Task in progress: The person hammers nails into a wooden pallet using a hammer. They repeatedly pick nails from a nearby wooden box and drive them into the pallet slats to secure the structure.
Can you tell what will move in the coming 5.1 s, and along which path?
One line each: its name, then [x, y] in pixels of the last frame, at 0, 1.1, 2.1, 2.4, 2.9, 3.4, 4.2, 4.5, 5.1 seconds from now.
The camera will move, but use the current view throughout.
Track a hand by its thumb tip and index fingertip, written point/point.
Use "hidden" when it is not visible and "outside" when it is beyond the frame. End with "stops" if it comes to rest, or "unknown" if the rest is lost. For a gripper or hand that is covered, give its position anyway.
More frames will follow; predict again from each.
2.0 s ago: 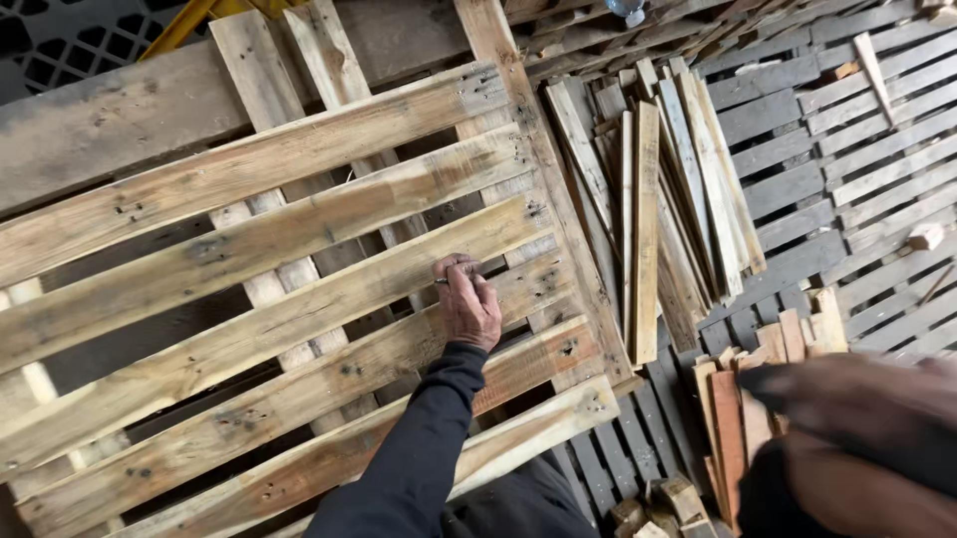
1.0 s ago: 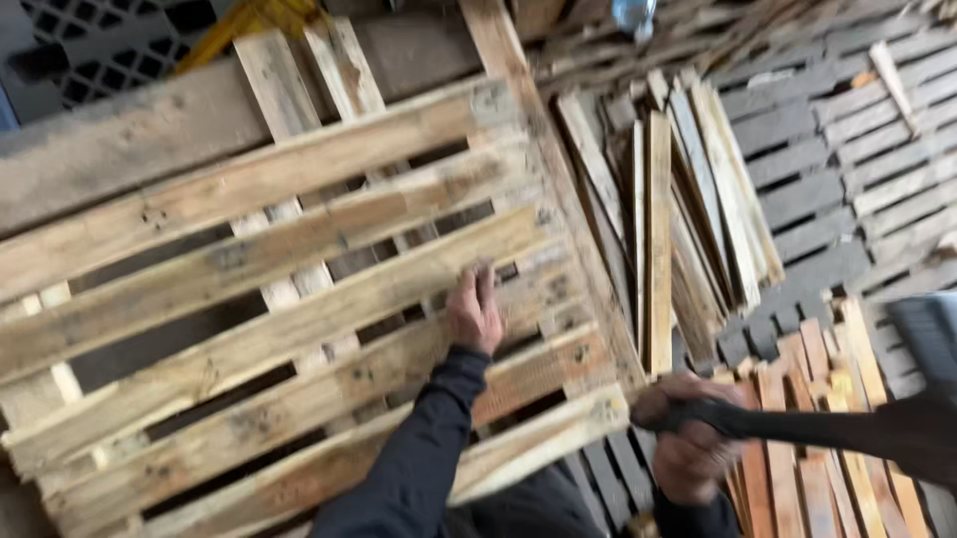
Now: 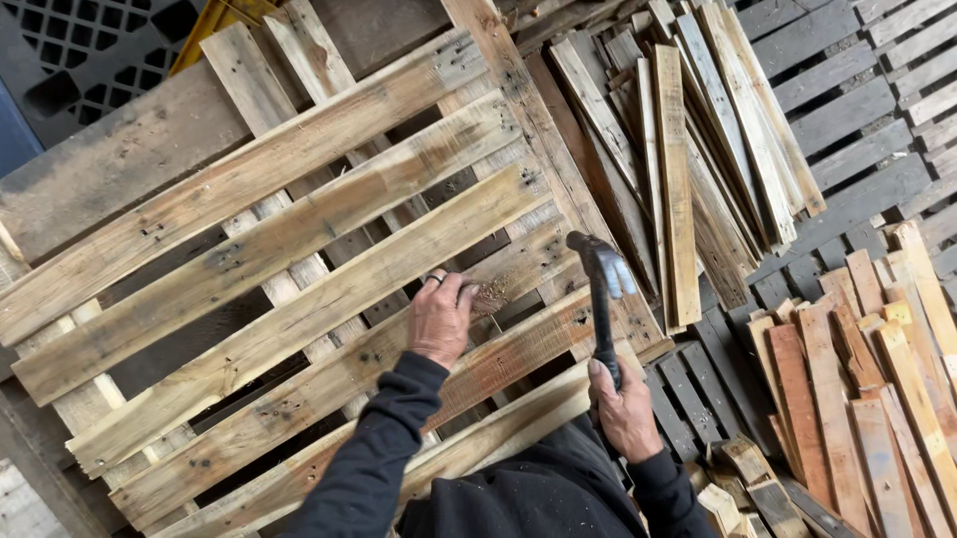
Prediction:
claw hammer with black grip: [601, 314] [633, 319] [818, 234] [681, 360] [693, 329] [610, 287] [308, 255] hidden hidden
left hand: [475, 288]/[468, 285] [576, 247]/[578, 231] [521, 225]/[488, 187] [518, 220]/[485, 183] [511, 219]/[484, 184] [483, 214]/[454, 179] [180, 469]/[163, 460] outside outside
right hand: [593, 361]/[592, 371] [630, 379]/[623, 392] [750, 345]/[733, 340] [678, 348]/[663, 352] [668, 366]/[659, 378] [610, 331]/[607, 352] [313, 313]/[303, 290] outside outside

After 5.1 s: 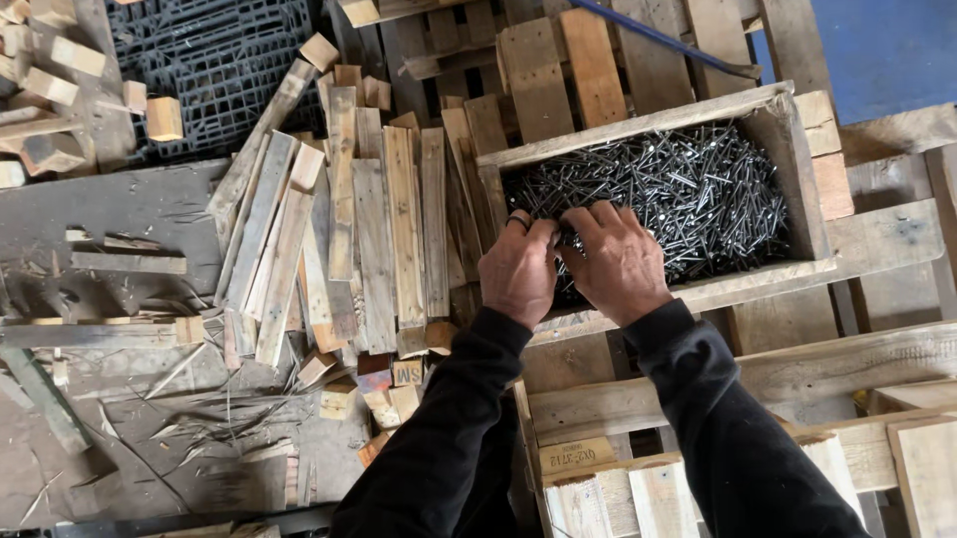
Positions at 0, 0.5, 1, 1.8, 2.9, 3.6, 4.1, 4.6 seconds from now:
handful of steel nails: [556, 236] [559, 244] [594, 232] [570, 224] [608, 238] [611, 234] [604, 251] [635, 223]
left hand: [551, 244]/[550, 234] [554, 260]/[554, 230] [594, 241]/[597, 228] [535, 198]/[584, 206] [591, 188]/[617, 205] [580, 170]/[619, 209] [597, 193]/[619, 216] [594, 188]/[632, 201]
right hand: [558, 245]/[566, 216] [565, 245]/[578, 238] [600, 238]/[603, 225] [568, 284]/[551, 259] [693, 220]/[699, 216] [710, 246]/[713, 230] [671, 232]/[679, 231] [673, 244]/[676, 238]

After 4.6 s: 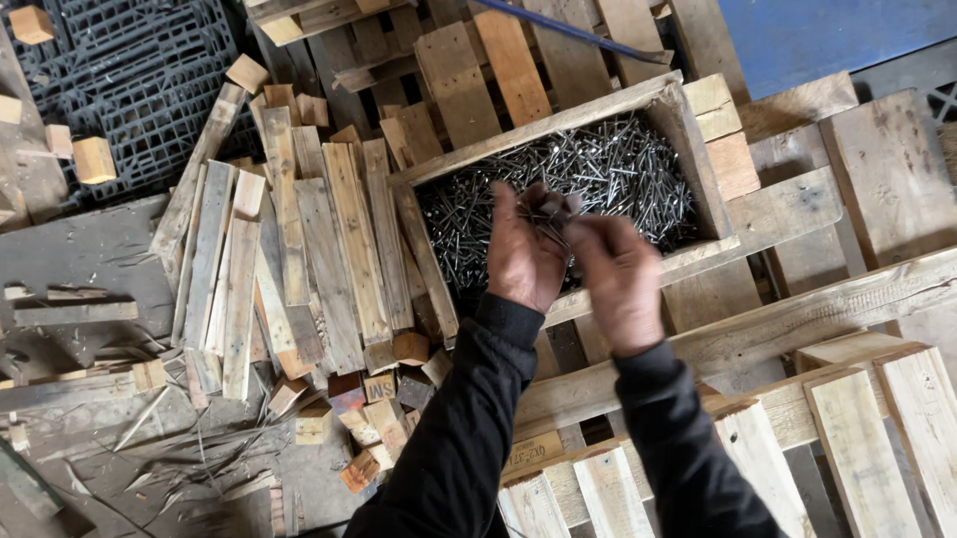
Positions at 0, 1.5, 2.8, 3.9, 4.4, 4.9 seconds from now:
handful of steel nails: [543, 221] [547, 209] [731, 466] outside outside outside
left hand: [500, 191]/[537, 200] [510, 173]/[559, 187] [716, 387]/[733, 427] outside outside outside
right hand: [578, 238]/[581, 231] [562, 231]/[567, 214] [740, 509]/[724, 498] outside outside outside

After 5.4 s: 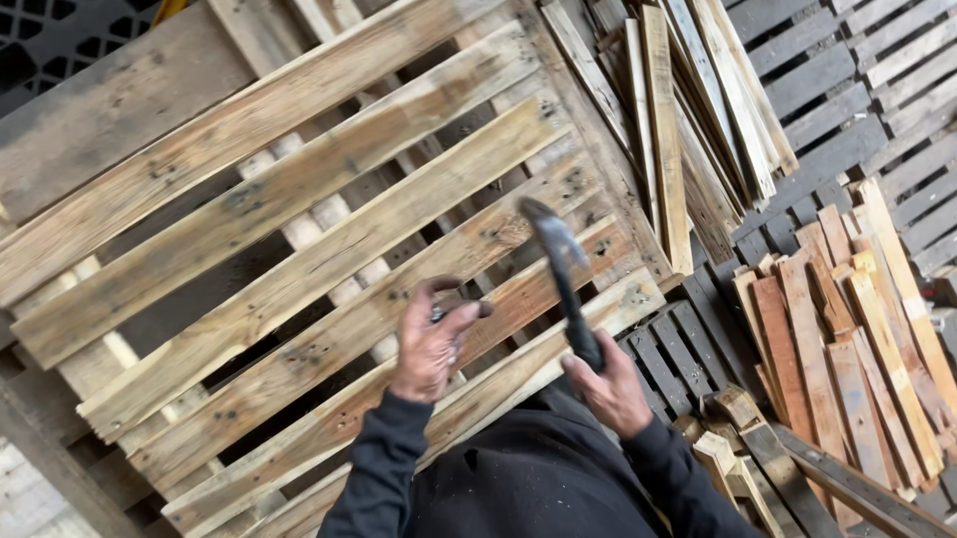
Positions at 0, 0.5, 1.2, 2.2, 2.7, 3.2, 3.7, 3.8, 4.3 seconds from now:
claw hammer with black grip: [568, 296] [623, 337] [684, 344] [610, 332] [648, 328] [672, 295] [709, 284] outside [853, 342]
handful of steel nails: [438, 314] [569, 244] [584, 253] [566, 279] [558, 291] [548, 268] [544, 266] stops
left hand: [469, 309]/[466, 294] [592, 235]/[588, 231] [602, 243]/[603, 227] [584, 299]/[549, 245] [569, 274]/[563, 254] [568, 253]/[558, 255] [559, 252]/[548, 248] stops
right hand: [562, 360]/[571, 349] [605, 388]/[607, 387] [647, 385]/[634, 377] [600, 375]/[591, 385] [644, 373]/[622, 381] [658, 345]/[647, 354] [700, 352]/[682, 360] [851, 402]/[806, 387] [777, 374]/[743, 352]

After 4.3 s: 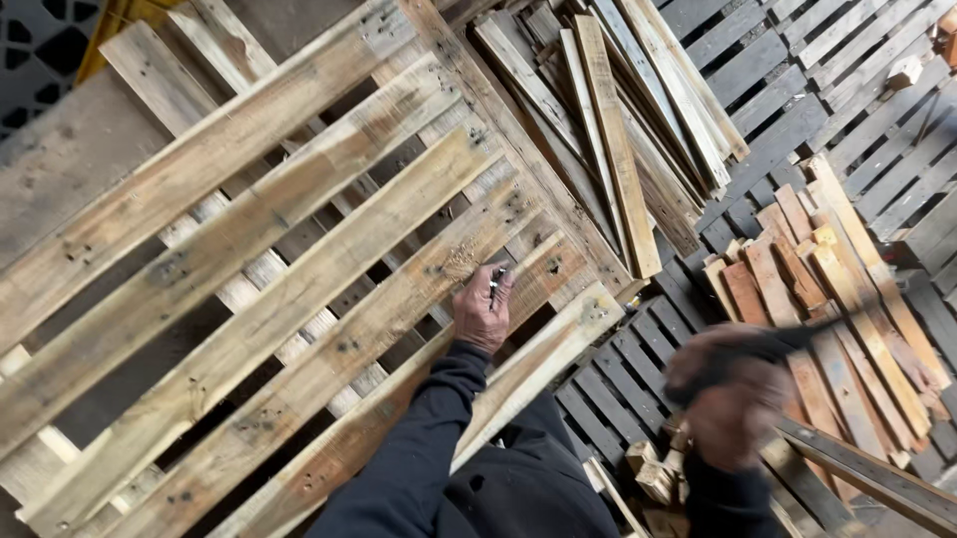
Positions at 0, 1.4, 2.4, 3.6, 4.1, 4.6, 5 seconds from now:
claw hammer with black grip: [792, 339] [622, 398] [833, 484] [627, 330] [601, 354] [628, 411] [611, 399]
handful of steel nails: [496, 282] [529, 287] [526, 266] [509, 253] [511, 310] [552, 319] [565, 303]
left hand: [510, 274]/[504, 266] [538, 263]/[543, 267] [542, 251]/[541, 240] [522, 236]/[517, 234] [514, 276]/[520, 283] [569, 300]/[567, 301] [590, 302]/[587, 292]
right hand: [731, 375]/[697, 355] [607, 449]/[591, 448] [686, 448]/[666, 415] [622, 378]/[607, 393] [595, 411]/[582, 413] [612, 457]/[596, 463] [605, 441]/[593, 458]

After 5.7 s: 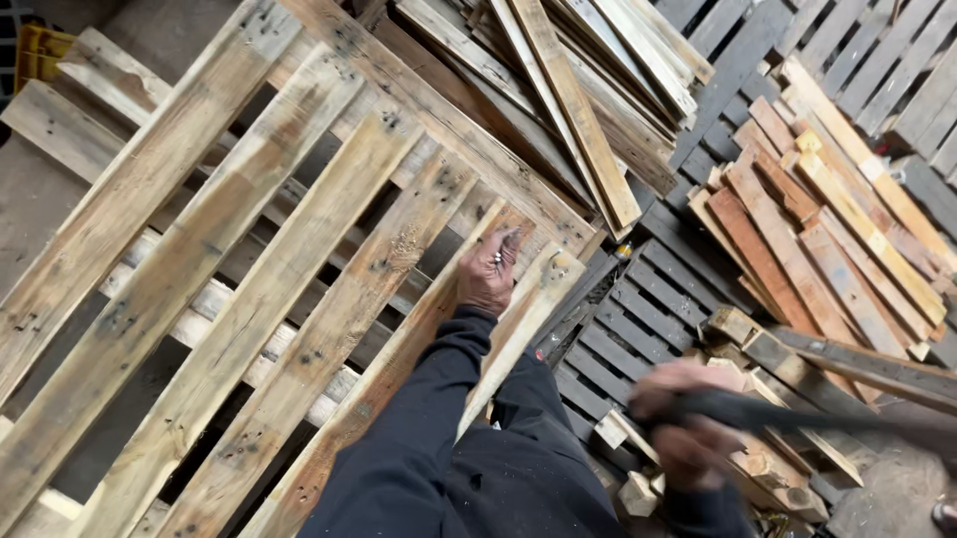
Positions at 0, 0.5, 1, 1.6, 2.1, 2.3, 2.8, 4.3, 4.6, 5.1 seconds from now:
claw hammer with black grip: [815, 424] [767, 385] [730, 383] [585, 327] [584, 341] [607, 369] [610, 380] [676, 381] [900, 468] [619, 332]
handful of steel nails: [498, 260] [496, 247] [491, 247] [481, 276] [490, 285] [500, 290] [521, 298] [490, 300] stops
left hand: [516, 237]/[513, 229] [510, 236]/[499, 233] [505, 238]/[500, 236] [507, 266]/[508, 268] [516, 283]/[511, 271] [532, 285]/[528, 279] [547, 288]/[549, 274] [502, 286]/[503, 286] [501, 282]/[500, 284] [461, 261]/[471, 273]
right hand: [683, 426]/[649, 387] [671, 370]/[650, 369] [661, 377]/[644, 380] [587, 367]/[580, 376] [580, 398]/[578, 405] [589, 414]/[584, 406] [595, 429]/[584, 423] [629, 401]/[614, 407] [827, 480]/[762, 430] [598, 347]/[600, 359]

